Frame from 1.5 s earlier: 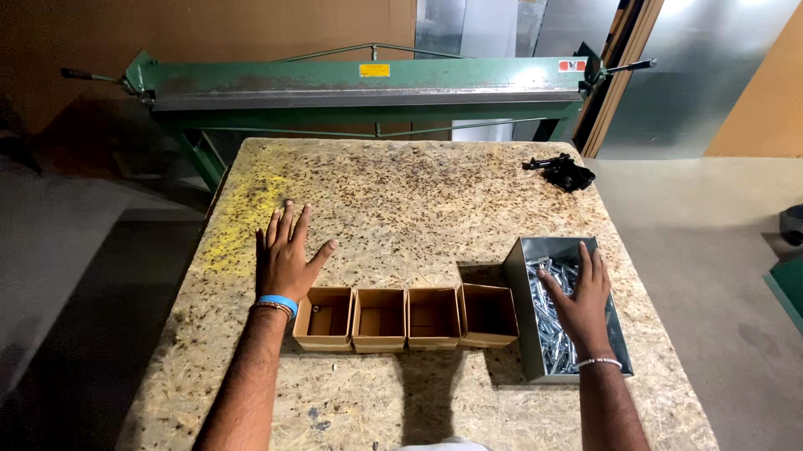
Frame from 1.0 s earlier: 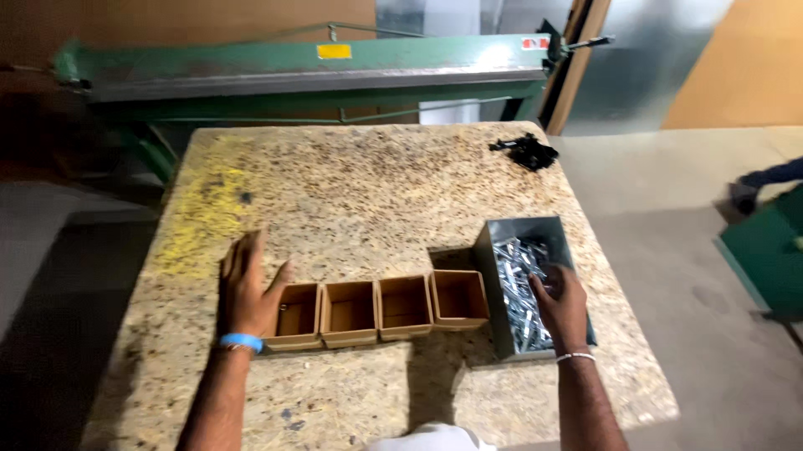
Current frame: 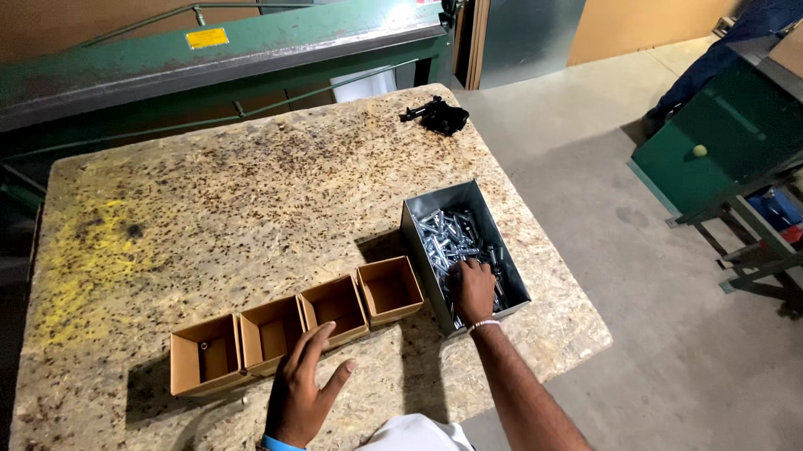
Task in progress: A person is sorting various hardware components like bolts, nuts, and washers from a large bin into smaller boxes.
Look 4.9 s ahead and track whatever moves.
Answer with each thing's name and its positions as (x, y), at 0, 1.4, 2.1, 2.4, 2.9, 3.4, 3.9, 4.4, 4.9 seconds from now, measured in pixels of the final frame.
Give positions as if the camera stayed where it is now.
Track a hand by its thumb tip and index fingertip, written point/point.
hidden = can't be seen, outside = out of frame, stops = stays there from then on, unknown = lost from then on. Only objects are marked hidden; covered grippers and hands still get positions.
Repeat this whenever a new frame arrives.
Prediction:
silver anchor bolt: hidden (329, 379) (312, 371) (309, 370) (305, 372) (305, 375) (302, 375) (308, 367) (305, 368)
flat metal washer: hidden (331, 378) (315, 369) (313, 369) (309, 371) (309, 369) (309, 367) (309, 365) (301, 365)
small hex nut: hidden (331, 377) (317, 369) (314, 368) (309, 369) (310, 371) (308, 370) hidden hidden
left hand: (350, 360)/(335, 325) (327, 381)/(313, 391) (305, 371)/(305, 380) (305, 373)/(297, 377) (298, 375)/(300, 372) (302, 370)/(301, 376) (298, 372)/(300, 369) (236, 347)/(225, 350) (321, 371)/(322, 355)
right hand: (446, 276)/(450, 274) (347, 375)/(351, 393) (336, 367)/(342, 384) (332, 367)/(340, 382) (327, 368)/(334, 383) (326, 370)/(335, 385) (323, 370)/(331, 385) (325, 365)/(332, 382) (324, 365)/(318, 371)

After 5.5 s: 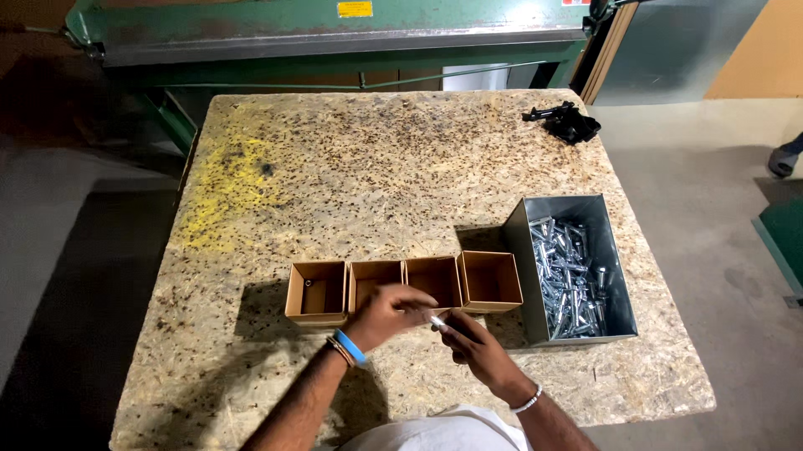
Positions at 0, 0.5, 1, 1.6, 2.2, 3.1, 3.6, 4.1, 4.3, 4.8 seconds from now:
silver anchor bolt: (442, 324) (471, 316) (498, 276) (483, 285) stops
silver anchor bolt: hidden hidden hidden hidden hidden (442, 336) (407, 345) stops
metal anchor sleeve: (438, 322) (433, 295) (421, 294) (409, 293) stops
left hand: (432, 318)/(434, 306) (425, 293)/(425, 288) (420, 289)/(425, 279) (427, 314)/(430, 314) (420, 329)/(420, 330) (420, 332)/(427, 319) (396, 347)/(386, 351) (402, 349)/(397, 346) (401, 351)/(394, 335) (396, 354)/(402, 344)
right hand: (445, 328)/(436, 325) (485, 325)/(472, 334) (502, 289)/(501, 280) (559, 292)/(556, 276) (555, 307)/(559, 314) (463, 338)/(449, 336) (410, 355)/(410, 365) (410, 353)/(416, 363) (410, 355)/(410, 362) (411, 356)/(409, 365)

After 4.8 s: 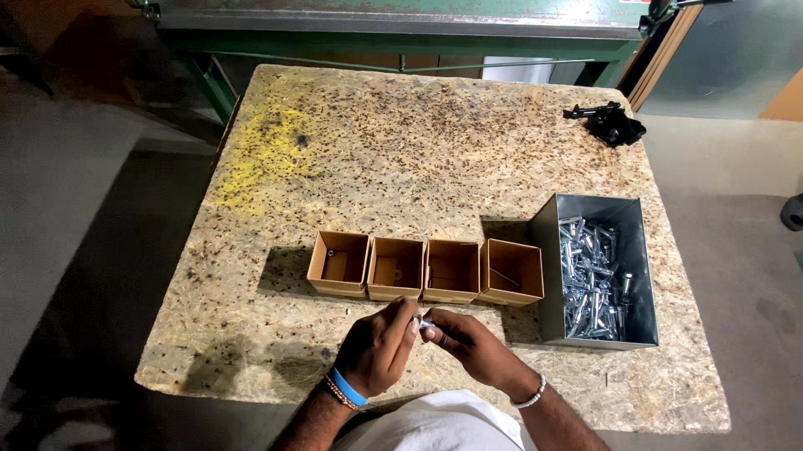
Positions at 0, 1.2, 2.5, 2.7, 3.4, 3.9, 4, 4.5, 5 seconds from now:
silver anchor bolt: (425, 324) (420, 307) (439, 309) (446, 310) (511, 290) (494, 263) (497, 269) (490, 280) (490, 280)
metal anchor sleeve: hidden hidden (435, 307) (440, 307) (442, 270) stops
left hand: (414, 326)/(420, 318) (409, 302)/(409, 303) (409, 284)/(409, 256) (444, 316)/(445, 303) (434, 270)/(447, 259) (432, 283)/(439, 280) (435, 287)/(439, 285) (437, 305)/(441, 301) (428, 312)/(432, 307)
right hand: (426, 332)/(424, 341) (417, 314)/(422, 324) (447, 316)/(443, 318) (452, 324)/(454, 300) (513, 310)/(513, 301) (507, 275)/(504, 263) (515, 276)/(512, 260) (572, 309)/(585, 294) (568, 316)/(572, 285)

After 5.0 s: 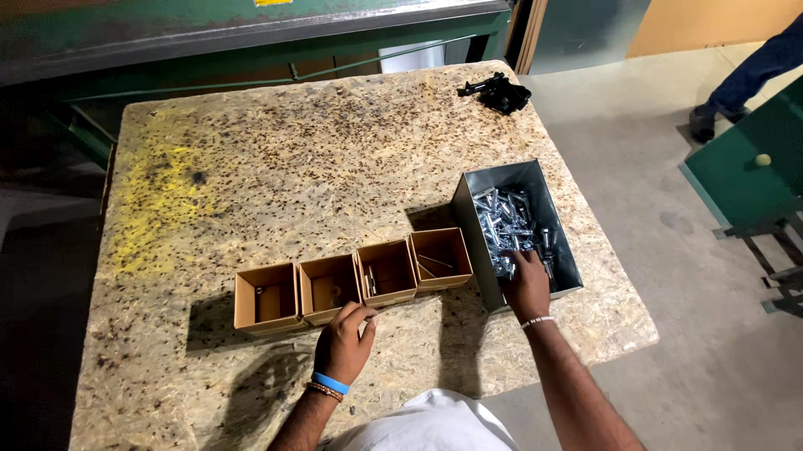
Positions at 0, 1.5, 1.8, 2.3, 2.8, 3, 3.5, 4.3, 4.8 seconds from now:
silver anchor bolt: hidden (361, 357) (359, 349) (363, 346) (366, 338) (363, 337) (355, 326) (351, 305) (374, 304)
flat metal washer: hidden hidden (362, 340) (365, 338) hidden hidden hidden (351, 307) hidden
left hand: (372, 322)/(375, 316) (363, 346)/(346, 356) (370, 353)/(354, 348) (362, 343)/(360, 328) (362, 336)/(362, 332) (362, 314)/(350, 348) (355, 310)/(346, 334) (369, 316)/(365, 297) (367, 291)/(369, 291)
right hand: (505, 282)/(501, 253) (367, 355)/(381, 358) (370, 353)/(382, 353) (369, 348)/(386, 350) (370, 342)/(386, 345) (363, 342)/(368, 341) (357, 334)/(365, 335) (362, 321)/(348, 304) (378, 315)/(370, 311)

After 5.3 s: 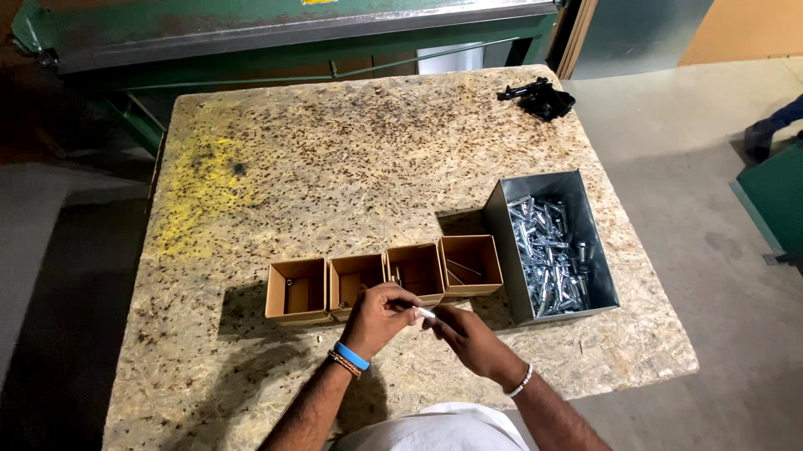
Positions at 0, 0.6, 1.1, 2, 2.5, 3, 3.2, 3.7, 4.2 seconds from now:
silver anchor bolt: (429, 316) (480, 277) (467, 267) stops
silver anchor bolt: hidden hidden hidden hidden (562, 290) (459, 328) (436, 331) (400, 336) (395, 333)
metal anchor sleeve: (424, 312) (408, 283) (405, 277) stops
metal anchor sleeve: hidden hidden hidden hidden hidden (459, 328) (437, 333) hidden hidden
left hand: (420, 312)/(420, 306) (399, 283)/(404, 271) (411, 289)/(415, 290) (446, 315)/(442, 315) (449, 315)/(446, 314) (448, 330)/(458, 315) (426, 339)/(429, 319) (384, 340)/(379, 335) (381, 341)/(383, 337)
right hand: (431, 321)/(423, 324) (491, 289)/(487, 281) (487, 267)/(483, 257) (536, 287)/(555, 289) (568, 285)/(555, 290) (469, 323)/(466, 339) (445, 327)/(445, 346) (410, 333)/(411, 350) (405, 332)/(410, 347)

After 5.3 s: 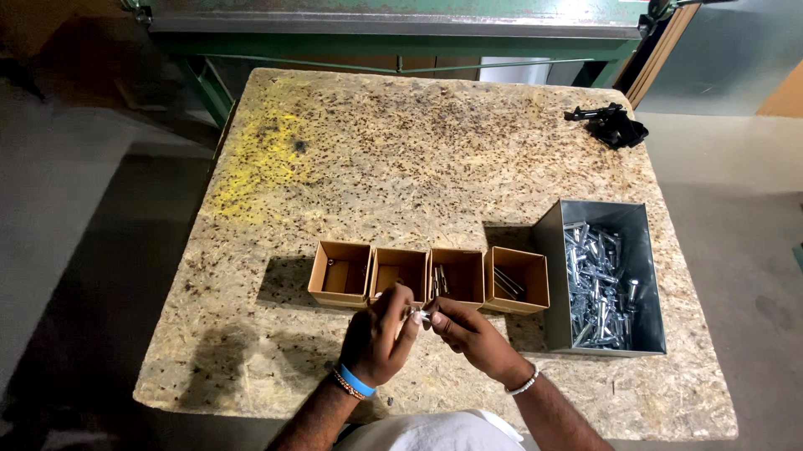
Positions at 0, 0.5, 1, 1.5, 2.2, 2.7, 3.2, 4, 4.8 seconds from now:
silver anchor bolt: (425, 316) (421, 308) (425, 306) (449, 311) (508, 295) (501, 275) (508, 281) stops
silver anchor bolt: hidden hidden hidden hidden hidden hidden hidden (505, 318) (438, 342)
metal anchor sleeve: hidden (423, 309) (435, 309) (445, 308) (455, 285) (443, 282) stops
left hand: (416, 314)/(413, 308) (364, 271)/(355, 278) (420, 302)/(424, 299) (440, 300)/(441, 292) (439, 278)/(447, 273) (441, 300)/(449, 292) (440, 323)/(447, 313) (452, 332)/(461, 316) (426, 352)/(435, 330)
right hand: (431, 317)/(433, 333) (427, 314)/(419, 314) (428, 309)/(420, 310) (453, 317)/(449, 321) (512, 313)/(512, 300) (513, 281)/(510, 267) (594, 316)/(606, 312) (518, 326)/(495, 321) (441, 348)/(442, 357)

